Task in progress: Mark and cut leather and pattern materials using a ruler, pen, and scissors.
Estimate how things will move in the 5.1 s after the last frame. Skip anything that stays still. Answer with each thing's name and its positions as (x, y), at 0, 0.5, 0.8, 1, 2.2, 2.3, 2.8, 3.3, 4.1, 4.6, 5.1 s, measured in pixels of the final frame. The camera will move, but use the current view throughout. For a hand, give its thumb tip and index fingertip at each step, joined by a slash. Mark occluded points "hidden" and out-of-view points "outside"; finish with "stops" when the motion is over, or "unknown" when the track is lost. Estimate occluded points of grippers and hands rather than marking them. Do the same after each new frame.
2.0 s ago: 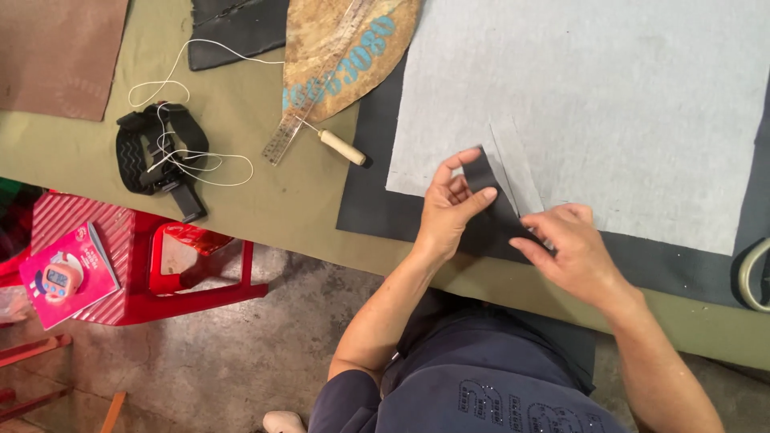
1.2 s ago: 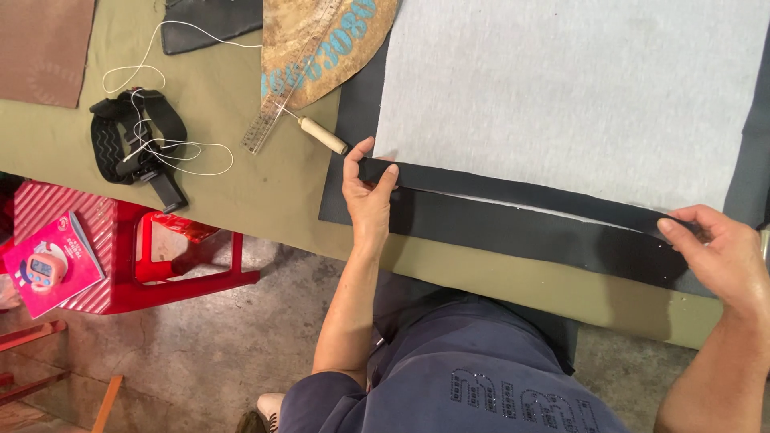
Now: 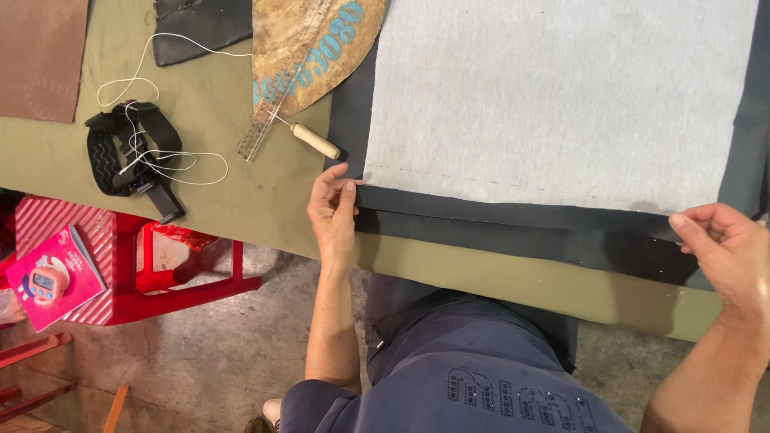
black leather strip with grey backing: (517, 214) (538, 198) (543, 205) (544, 204) (535, 206) (535, 207) (538, 210) (572, 211) (639, 192) (634, 129) (613, 134)
left hand: (348, 184)/(347, 169) (351, 177)/(344, 169) (359, 181)/(360, 163) (371, 191)/(375, 168) (380, 181)/(381, 161) (380, 180)/(379, 161) (373, 174)/(372, 162) (374, 173)/(374, 159) (393, 173)/(376, 141) (406, 112)/(400, 91) (504, 160)/(505, 140)
right hand: (674, 217)/(677, 220) (698, 203)/(697, 209) (709, 203)/(704, 196) (674, 226)/(680, 200) (685, 202)/(698, 208) (688, 202)/(700, 207) (697, 196)/(706, 200) (698, 196)/(707, 200) (710, 196)/(712, 198) (750, 143)/(750, 149) (614, 174)/(618, 169)

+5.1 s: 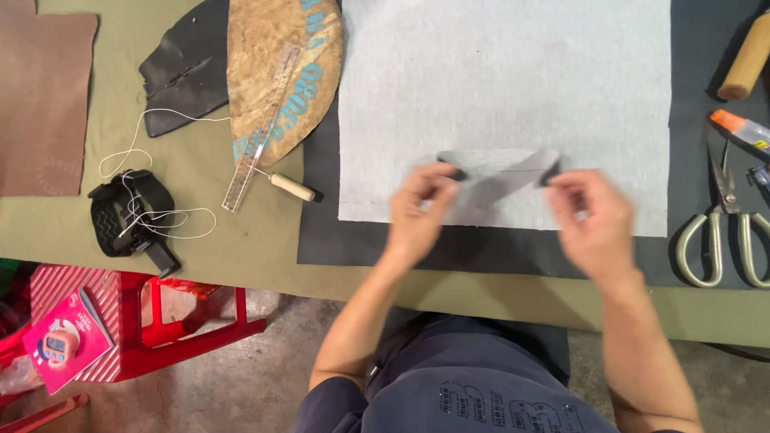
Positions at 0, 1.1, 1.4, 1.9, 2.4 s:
black leather strip with grey backing: (503, 166) (758, 69) stops
large light grey sheet: (505, 102) (505, 102) (503, 101) (530, 96) (570, 90)
left hand: (452, 188)/(449, 170) (370, 152)/(351, 127) (364, 129)/(333, 111) (387, 88)/(420, 51) outside
right hand: (553, 189)/(557, 184) (689, 130)/(722, 107) (641, 145)/(667, 143) (631, 127)/(654, 94) (679, 167)/(688, 129)

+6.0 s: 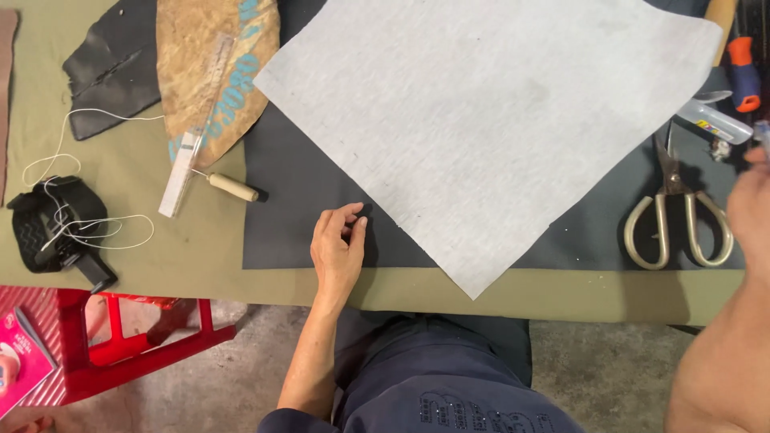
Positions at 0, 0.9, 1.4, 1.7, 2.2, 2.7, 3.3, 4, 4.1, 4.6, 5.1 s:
clear plastic ruler: (197, 125) (188, 152) (188, 130) (170, 122) (314, 190) (359, 193) (357, 189) (356, 184) stops
blue and clear ballpoint pen: (763, 135) (592, 212) (504, 252) (556, 249) (554, 249) (525, 204) (413, 129) (384, 132) stops
left hand: (360, 222)/(360, 208) (215, 141)/(198, 120) (206, 135)/(179, 103) (185, 131)/(172, 105) (323, 182)/(291, 145) (373, 191)/(362, 168) (362, 181)/(363, 173) stops

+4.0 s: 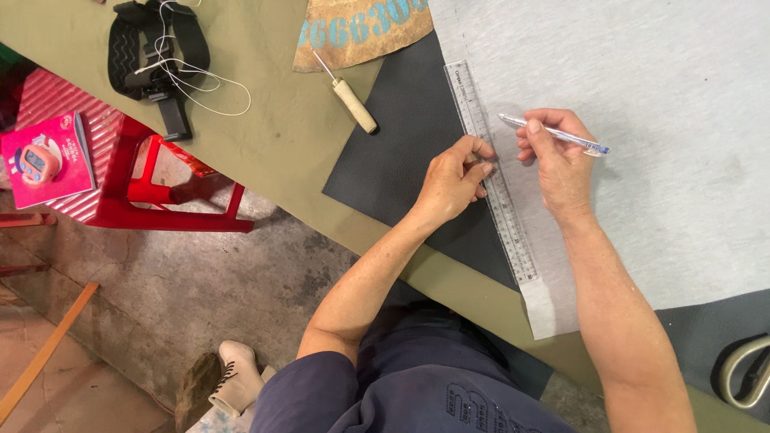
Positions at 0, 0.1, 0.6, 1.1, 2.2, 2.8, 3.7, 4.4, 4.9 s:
blue and clear ballpoint pen: (553, 133) (554, 132) (554, 133) (554, 134) (541, 139) (537, 141) (535, 143) (526, 152) (557, 146)
right hand: (531, 119)/(530, 116) (531, 118)/(530, 116) (530, 120)/(530, 117) (530, 120)/(530, 117) (516, 125)/(517, 121) (513, 128)/(513, 124) (512, 128)/(511, 127) (506, 134)/(506, 136) (532, 129)/(528, 134)

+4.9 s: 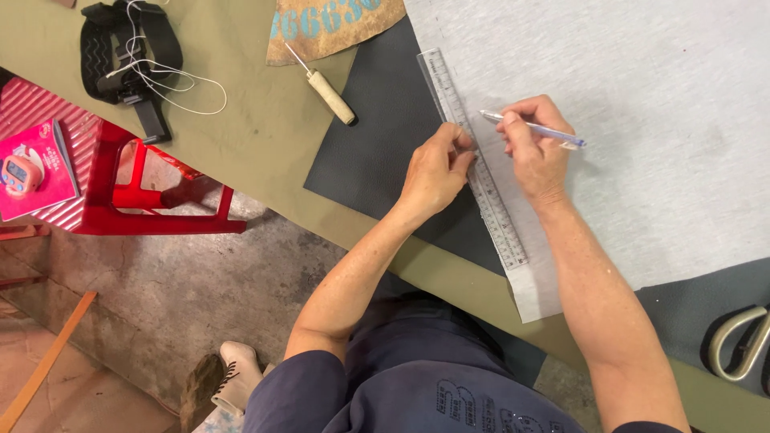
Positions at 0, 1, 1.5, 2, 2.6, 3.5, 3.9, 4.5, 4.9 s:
clear plastic ruler: (474, 160) (485, 183) stops
blue and clear ballpoint pen: (533, 127) (555, 152) (577, 195) (576, 194) (575, 197) (553, 265) (567, 221) (546, 211) (553, 212)
left hand: (468, 158)/(468, 148) (482, 185)/(474, 167) (484, 187)/(477, 170) (485, 189)/(479, 171) (486, 190)/(480, 170) (499, 216)/(489, 177) (500, 216)/(489, 189) (499, 216)/(488, 195) (499, 217)/(489, 196)
right hand: (507, 111)/(504, 116) (525, 140)/(527, 142) (546, 182)/(546, 183) (546, 181)/(546, 182) (543, 184)/(545, 184) (530, 254)/(526, 236) (542, 203)/(527, 195) (520, 189)/(512, 184) (524, 191)/(515, 189)

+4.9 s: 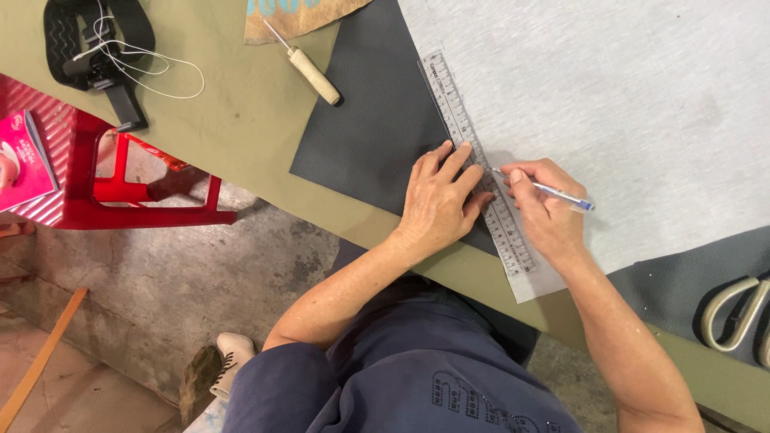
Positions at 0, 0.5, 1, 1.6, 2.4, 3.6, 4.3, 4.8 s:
clear plastic ruler: (478, 164) (478, 164) (489, 195) (499, 229) (513, 236) stops
blue and clear ballpoint pen: (543, 188) (550, 193) (606, 244) (544, 325) (550, 349) (556, 355) (554, 227) (555, 226)
left hand: (489, 195)/(478, 174) (489, 195)/(479, 173) (497, 228)/(489, 200) (509, 277)/(502, 245) (515, 268)/(511, 235) stops
right hand: (513, 167)/(504, 166) (519, 176)/(508, 176) (574, 222)/(557, 220) (518, 304)/(532, 284) (532, 320)/(543, 311) (537, 326)/(549, 313) (528, 205)/(527, 201) (528, 202)/(528, 201)

